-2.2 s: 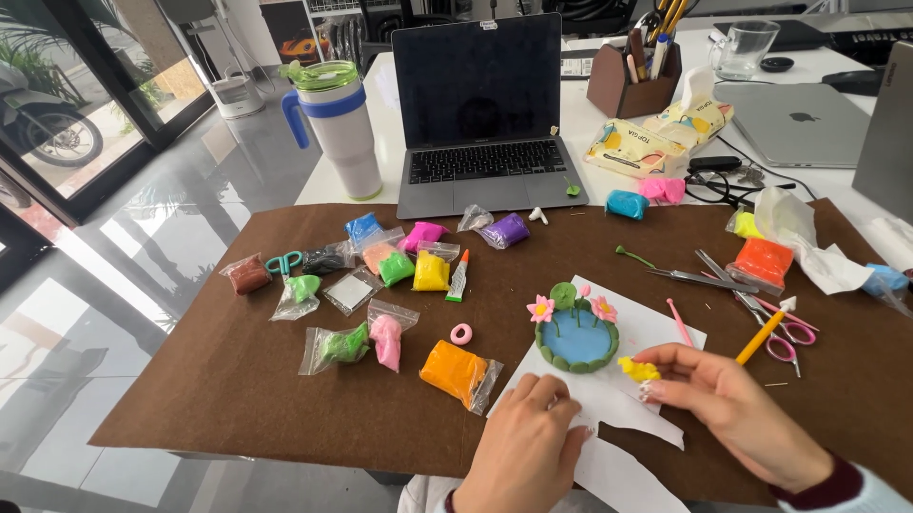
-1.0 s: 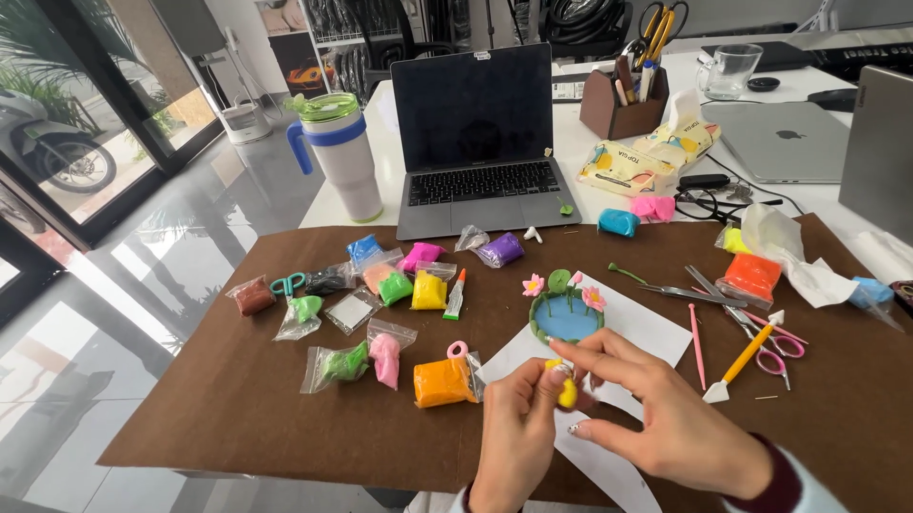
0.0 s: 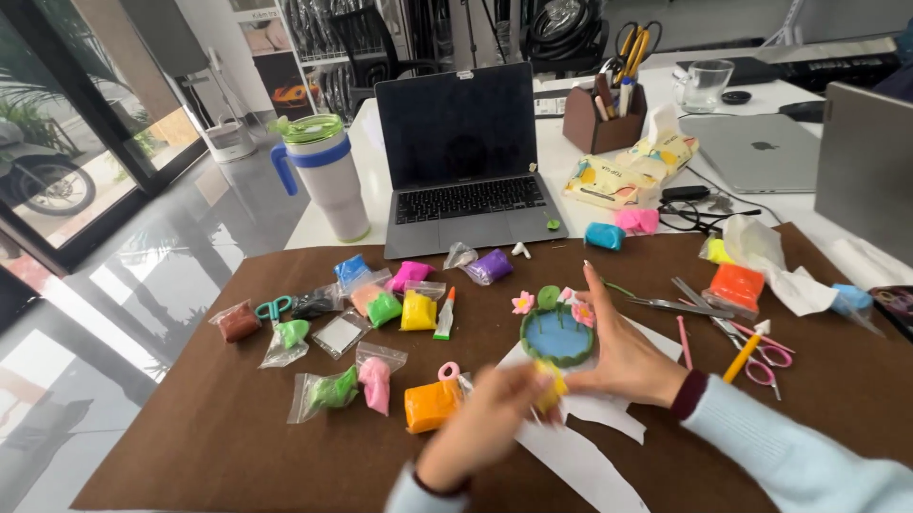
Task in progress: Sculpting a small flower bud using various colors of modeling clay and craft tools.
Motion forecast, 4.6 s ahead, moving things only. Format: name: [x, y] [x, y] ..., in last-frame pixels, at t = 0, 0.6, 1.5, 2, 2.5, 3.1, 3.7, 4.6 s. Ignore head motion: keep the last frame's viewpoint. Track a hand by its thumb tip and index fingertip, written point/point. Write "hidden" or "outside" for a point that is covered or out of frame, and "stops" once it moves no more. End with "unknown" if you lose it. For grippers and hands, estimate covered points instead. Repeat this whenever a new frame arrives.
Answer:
yellow clay lump: [549, 385] [559, 376] [570, 289] [566, 291] [580, 301] [575, 293] [577, 305] [561, 290]
clay lotus pond model: [558, 333] [548, 291] [552, 284] stops
left hand: [544, 369]/[552, 405] [564, 370]/[556, 391] [561, 272]/[595, 300] [585, 285]/[569, 326] [583, 290]/[584, 318] [571, 273]/[560, 300] [581, 291]/[580, 315] [576, 291]/[566, 316]
right hand: [558, 393]/[592, 265] [545, 328]/[570, 233] [573, 296]/[572, 276] [553, 326]/[571, 294] [582, 300]/[577, 304] [587, 304]/[591, 322] [579, 319]/[569, 293] [570, 311]/[574, 287]

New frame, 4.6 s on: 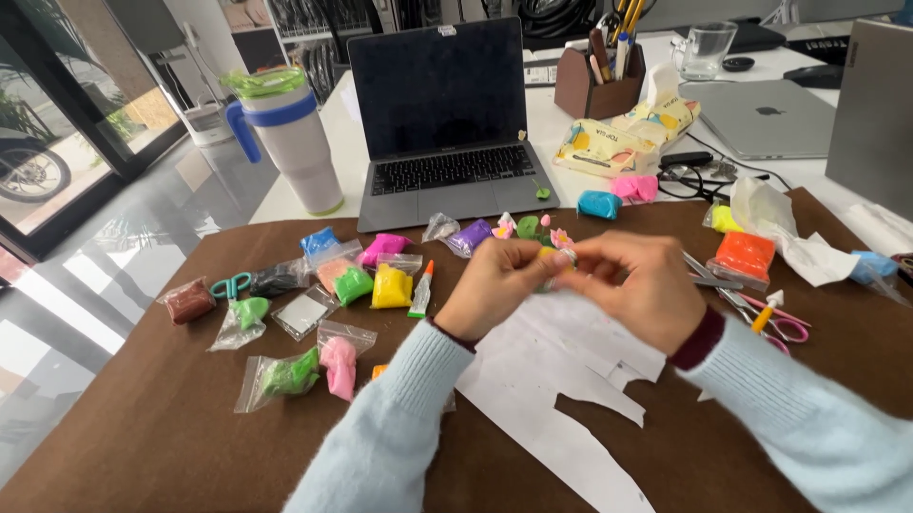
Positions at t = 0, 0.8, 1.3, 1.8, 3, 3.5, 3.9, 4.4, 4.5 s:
yellow clay lump: [549, 256] [577, 275] [564, 247] [578, 274] [577, 266] [596, 262] stops
left hand: [567, 257]/[555, 287] [569, 263]/[559, 274] [567, 244]/[560, 267] [595, 278]/[573, 292] [578, 254]/[555, 296] [583, 256]/[589, 262] [585, 270]/[571, 286] [606, 280]/[583, 255] [599, 273]/[582, 254]
right hand: [559, 280]/[564, 251] [575, 245]/[580, 301] [587, 234]/[578, 275] [575, 251]/[604, 303] [578, 242]/[590, 293] [591, 234]/[621, 300] [591, 227]/[599, 302] [607, 215]/[554, 263] [609, 211]/[548, 252]

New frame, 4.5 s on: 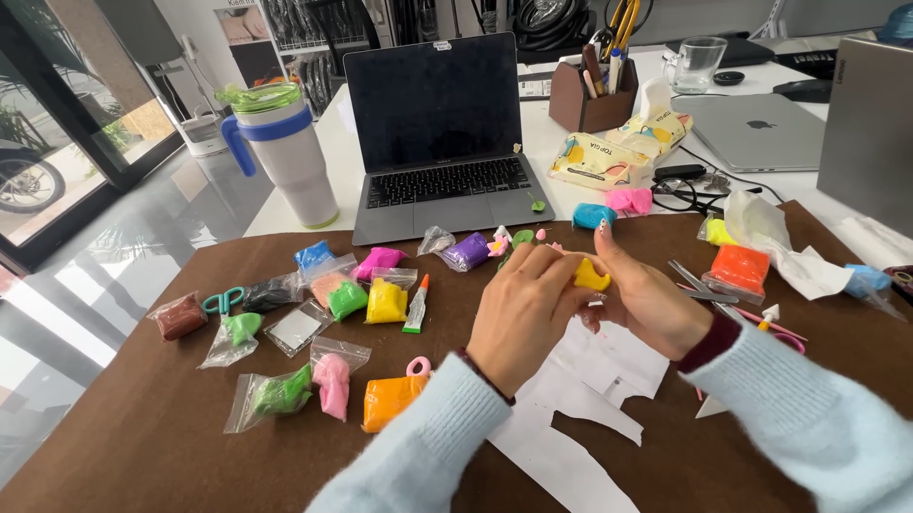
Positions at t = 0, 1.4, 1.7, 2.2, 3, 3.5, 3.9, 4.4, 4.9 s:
yellow clay lump: [591, 276] [570, 280] [590, 281] [586, 299] [587, 296] [586, 264] [584, 271] [590, 274] [596, 268]
bag of light orange clay: [394, 402] [394, 402] [394, 402] [394, 402] [394, 402] [401, 429] [404, 440] [405, 450] [405, 450]
left hand: [595, 288]/[577, 269] [560, 246]/[559, 293] [587, 290]/[580, 284] [602, 314]/[560, 299] [611, 308]/[560, 315] [548, 314]/[513, 303] [446, 443]/[412, 421] [435, 373]/[441, 347] [431, 378]/[425, 371]
right hand: [604, 225]/[544, 266] [567, 269]/[588, 305] [588, 240]/[597, 302] [568, 270]/[601, 325] [579, 269]/[581, 302] [591, 250]/[578, 258] [587, 253]/[577, 271] [589, 254]/[583, 277] [592, 251]/[586, 274]

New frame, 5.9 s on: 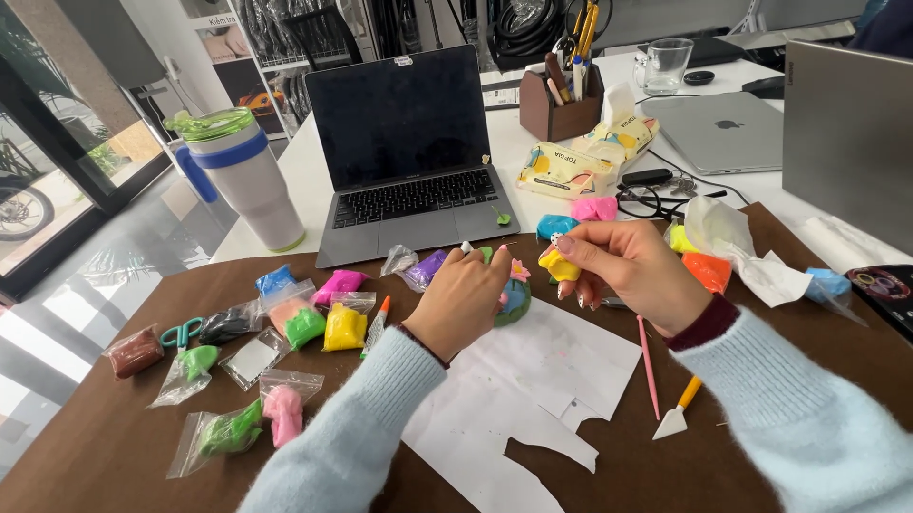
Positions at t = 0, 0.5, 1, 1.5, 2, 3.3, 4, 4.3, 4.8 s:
yellow clay lump: [559, 264] [559, 263] [547, 311] [544, 346] stops
left hand: [493, 306]/[500, 264] [489, 301]/[483, 300] [492, 295]/[485, 297] [502, 305]/[504, 294] [500, 305]/[495, 295] [509, 291]/[499, 300] stops
right hand: [557, 243]/[548, 263] [557, 242]/[548, 263] [548, 305]/[545, 316] [516, 306]/[513, 295] [516, 300]/[507, 284] [510, 294]/[514, 282] [503, 296]/[516, 291] stops

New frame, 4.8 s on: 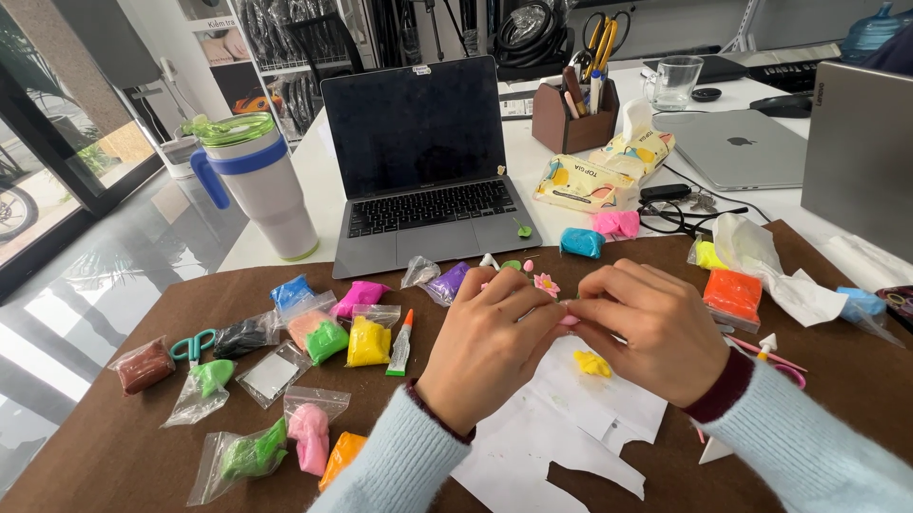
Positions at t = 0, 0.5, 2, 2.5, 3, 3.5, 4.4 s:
yellow clay lump: [592, 363] [592, 363] [592, 363] [592, 363] [593, 363] [565, 306] [564, 323]
small pink clay ring: [568, 319] [568, 317] [563, 317] [548, 353] [509, 389] [509, 389] hidden
left hand: [573, 315]/[561, 316] [573, 314]/[569, 312] [562, 320]/[552, 314] [545, 346]/[517, 360] [472, 385]/[479, 388] [552, 297]/[587, 314] [559, 323]/[562, 355]
right hand: [564, 313]/[575, 311] [568, 313]/[574, 307] [568, 316]/[566, 309] [586, 305]/[573, 290] [585, 388]/[602, 354] [566, 318]/[554, 296] [573, 306]/[583, 338]

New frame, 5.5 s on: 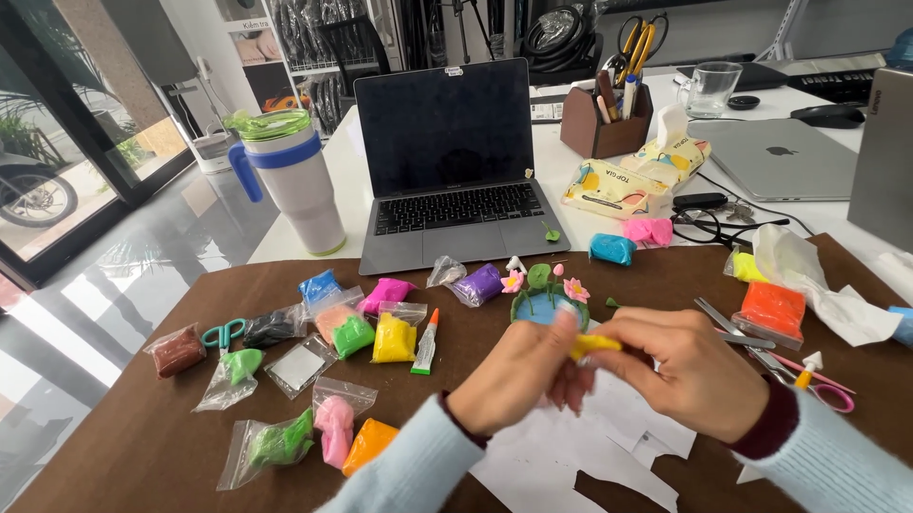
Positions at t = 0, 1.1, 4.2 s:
yellow clay lump: [593, 345] [601, 319] outside
left hand: [581, 319]/[584, 389] [625, 368]/[588, 305] [548, 455]/[635, 379]
right hand: [589, 358]/[597, 359] [600, 311]/[617, 347] [691, 377]/[532, 256]

